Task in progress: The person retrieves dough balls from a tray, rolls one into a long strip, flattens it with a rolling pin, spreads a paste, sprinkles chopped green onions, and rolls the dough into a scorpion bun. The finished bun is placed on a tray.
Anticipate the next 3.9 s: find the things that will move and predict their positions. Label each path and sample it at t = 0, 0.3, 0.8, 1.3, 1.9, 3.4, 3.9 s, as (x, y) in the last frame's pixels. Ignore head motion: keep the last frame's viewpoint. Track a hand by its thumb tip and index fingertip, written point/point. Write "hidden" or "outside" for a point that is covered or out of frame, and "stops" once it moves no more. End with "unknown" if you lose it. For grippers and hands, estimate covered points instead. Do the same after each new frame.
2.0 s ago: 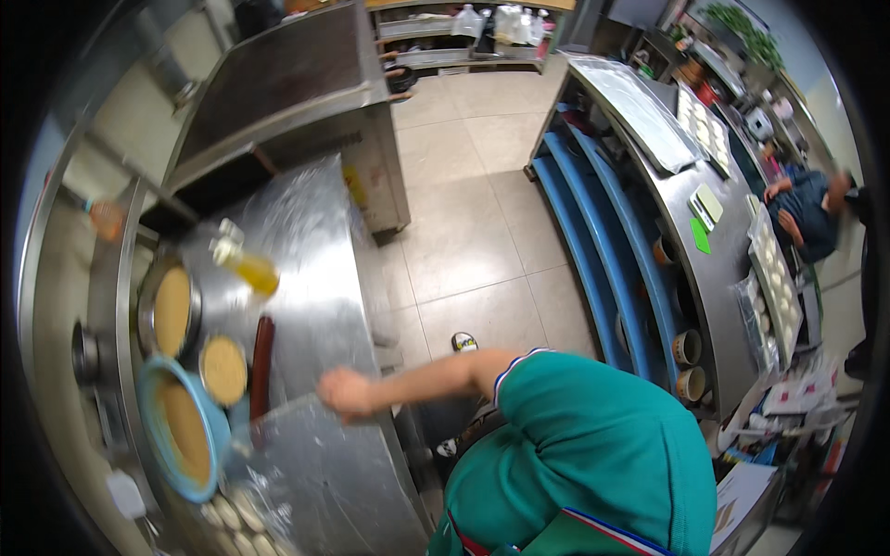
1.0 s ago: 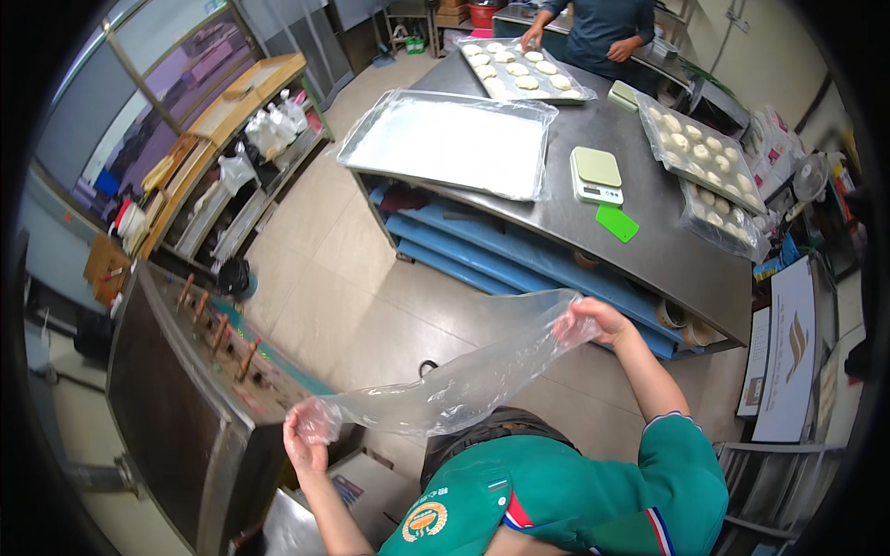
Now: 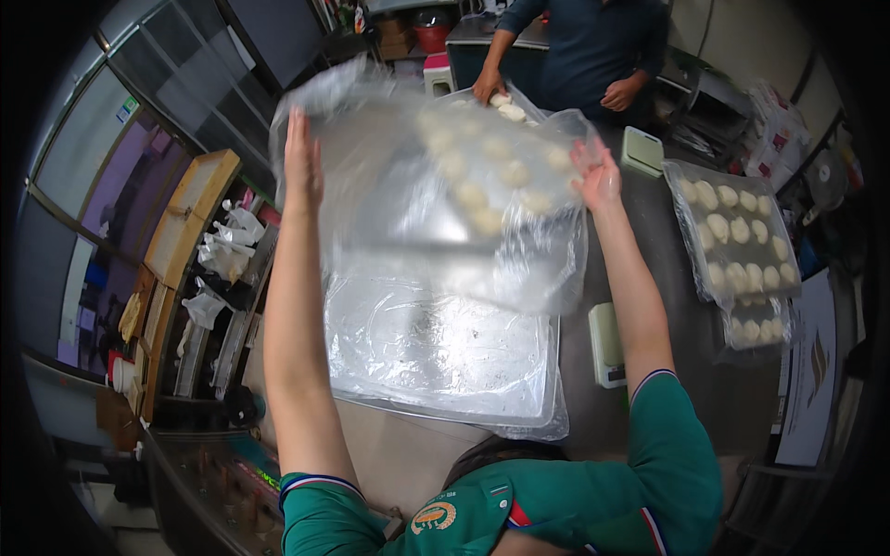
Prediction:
clear plastic sheet: (438, 195) (474, 162) (496, 178) (496, 178) hidden hidden hidden
left hand: (300, 124)/(300, 115) (411, 306)/(409, 266) (427, 492)/(414, 477) outside outside unknown
right hand: (607, 147)/(592, 139) (603, 149)/(597, 146) (439, 358)/(421, 325) (437, 553)/(418, 550) outside outside outside

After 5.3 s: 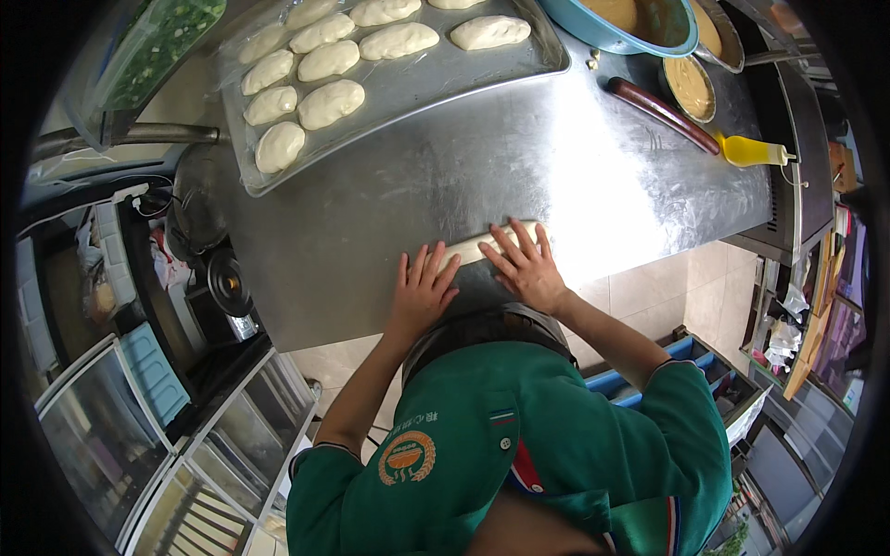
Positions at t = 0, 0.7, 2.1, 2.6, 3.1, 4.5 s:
piece of white dough: (476, 249) (415, 217) (477, 198) (500, 193) (475, 194) (478, 203)
left hand: (456, 274)/(453, 238) (360, 241)/(362, 223) (584, 233)/(580, 176) (529, 201)/(528, 165) (357, 235)/(347, 230) (388, 263)/(359, 229)
right hand: (490, 265)/(476, 228) (449, 225)/(458, 200) (614, 184)/(610, 176) (642, 170)/(630, 161) (544, 178)/(542, 164) (665, 137)/(676, 122)

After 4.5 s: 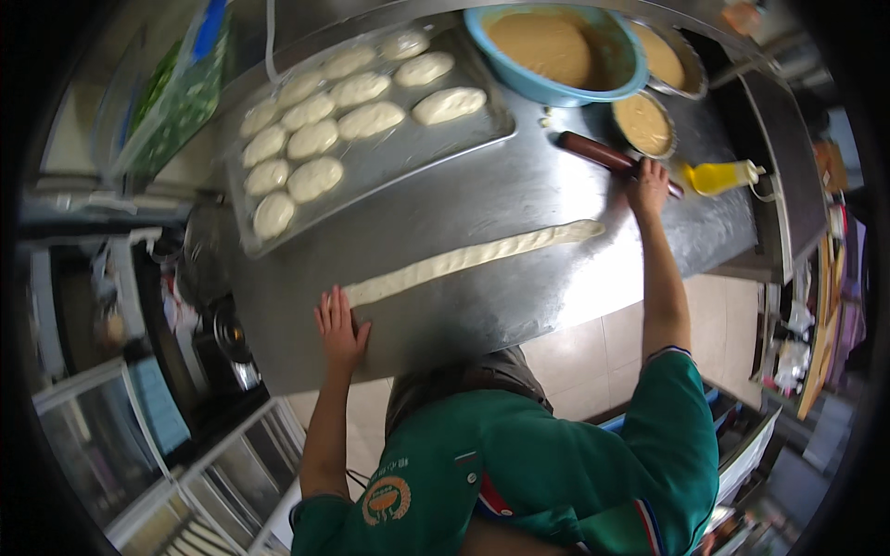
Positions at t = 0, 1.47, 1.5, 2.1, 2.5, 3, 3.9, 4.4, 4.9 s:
dark red-brown rolling pin: (620, 163) (376, 270) (375, 269) (374, 254) (377, 284) (386, 321) (493, 236) (494, 208) (563, 229)
left hand: (368, 321)/(342, 291) (355, 267)/(342, 243) (354, 263)/(340, 238) (359, 279)/(356, 249) (344, 270)/(319, 245) (366, 342)/(349, 320) (455, 230)/(440, 199) (468, 219)/(460, 193) (536, 257)/(536, 222)
right hand: (632, 181)/(641, 164) (410, 263)/(421, 218) (407, 260)/(419, 213) (409, 260)/(404, 230) (380, 255)/(390, 210) (410, 325)/(393, 292) (510, 230)/(520, 187) (515, 212)/(514, 184) (595, 235)/(587, 211)

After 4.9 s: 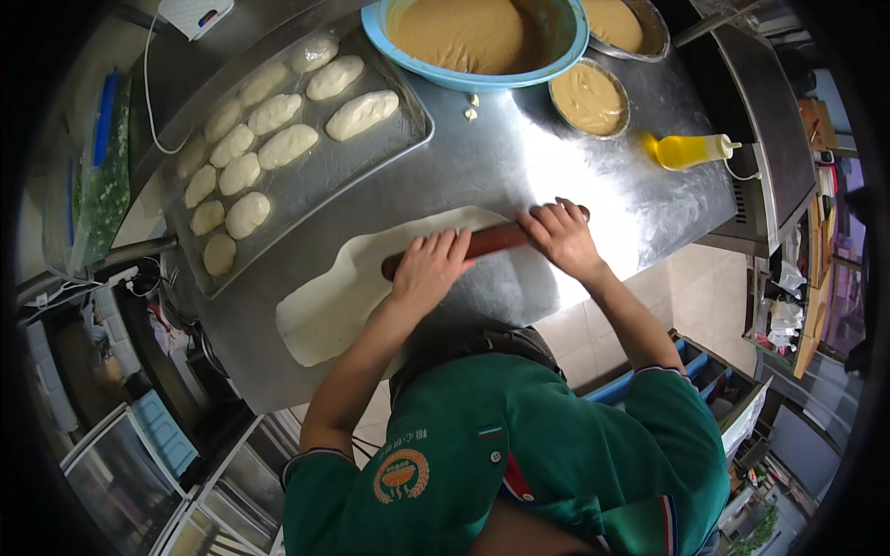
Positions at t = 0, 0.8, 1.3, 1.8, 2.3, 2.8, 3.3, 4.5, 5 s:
dark red-brown rolling pin: (488, 240) (471, 188) (467, 238) (480, 286) (435, 309) (401, 328) (373, 315) (394, 318) (486, 290)
left hand: (470, 266)/(464, 231) (441, 199)/(438, 167) (434, 238)/(405, 200) (433, 302)/(441, 272) (402, 336)/(390, 313) (376, 351)/(354, 329) (352, 340)/(337, 318) (370, 343)/(359, 324) (447, 320)/(441, 292)
right hand: (534, 235)/(521, 211) (496, 183)/(497, 147) (493, 218)/(512, 165) (538, 270)/(516, 249) (474, 302)/(454, 280) (424, 317)/(401, 302) (392, 314)/(369, 296) (398, 325)/(385, 314) (510, 297)/(507, 253)

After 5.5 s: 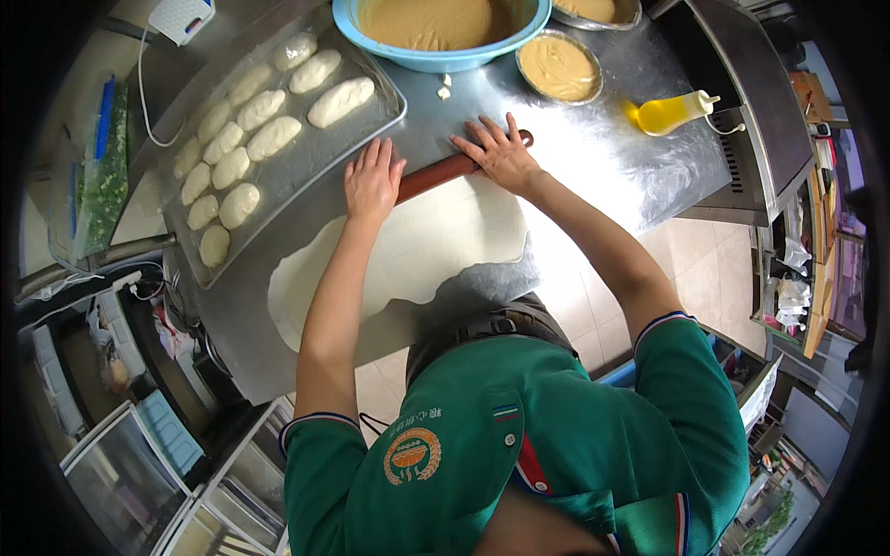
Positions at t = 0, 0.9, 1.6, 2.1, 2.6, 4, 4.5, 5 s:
piece of white dough: (406, 250) (406, 250) (379, 256) (471, 175) (452, 210) (471, 219) stops
dark red-brown rolling pin: (442, 171) (404, 155) (404, 155) (404, 155) (404, 155) (298, 258) (292, 241) (292, 241)
left hand: (405, 168)/(389, 145) (449, 230)/(433, 184) (462, 265)/(429, 224) (557, 167)/(547, 134) (561, 210)/(547, 172) (284, 290)/(267, 271) (351, 277)/(319, 248) (367, 277)/(336, 251)
right hand: (476, 169)/(454, 137) (587, 138)/(602, 131) (472, 213)/(467, 214) (737, 91)/(718, 67) (699, 146)/(699, 144) (297, 278)/(276, 267) (531, 96)/(534, 77) (457, 194)/(451, 188)

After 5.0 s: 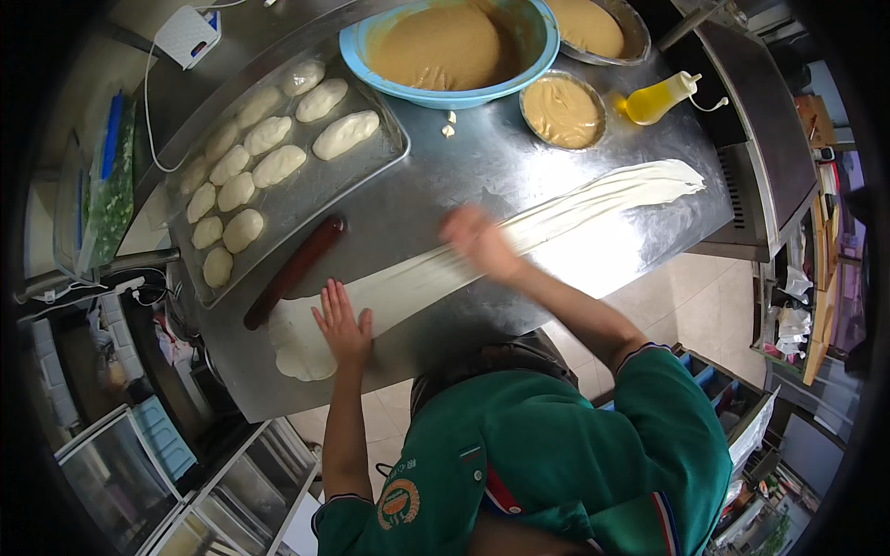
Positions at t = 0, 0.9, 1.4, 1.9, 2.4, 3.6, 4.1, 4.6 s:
left hand: (367, 310)/(337, 283) (353, 312)/(322, 290) (366, 309)/(332, 287) (219, 547)/(220, 527) unknown
right hand: (457, 236)/(451, 229) (600, 217)/(621, 184) (488, 265)/(522, 216) (384, 357)/(364, 321) (550, 146)/(551, 137) (595, 206)/(625, 171) (360, 348)/(364, 295) (421, 270)/(411, 242)

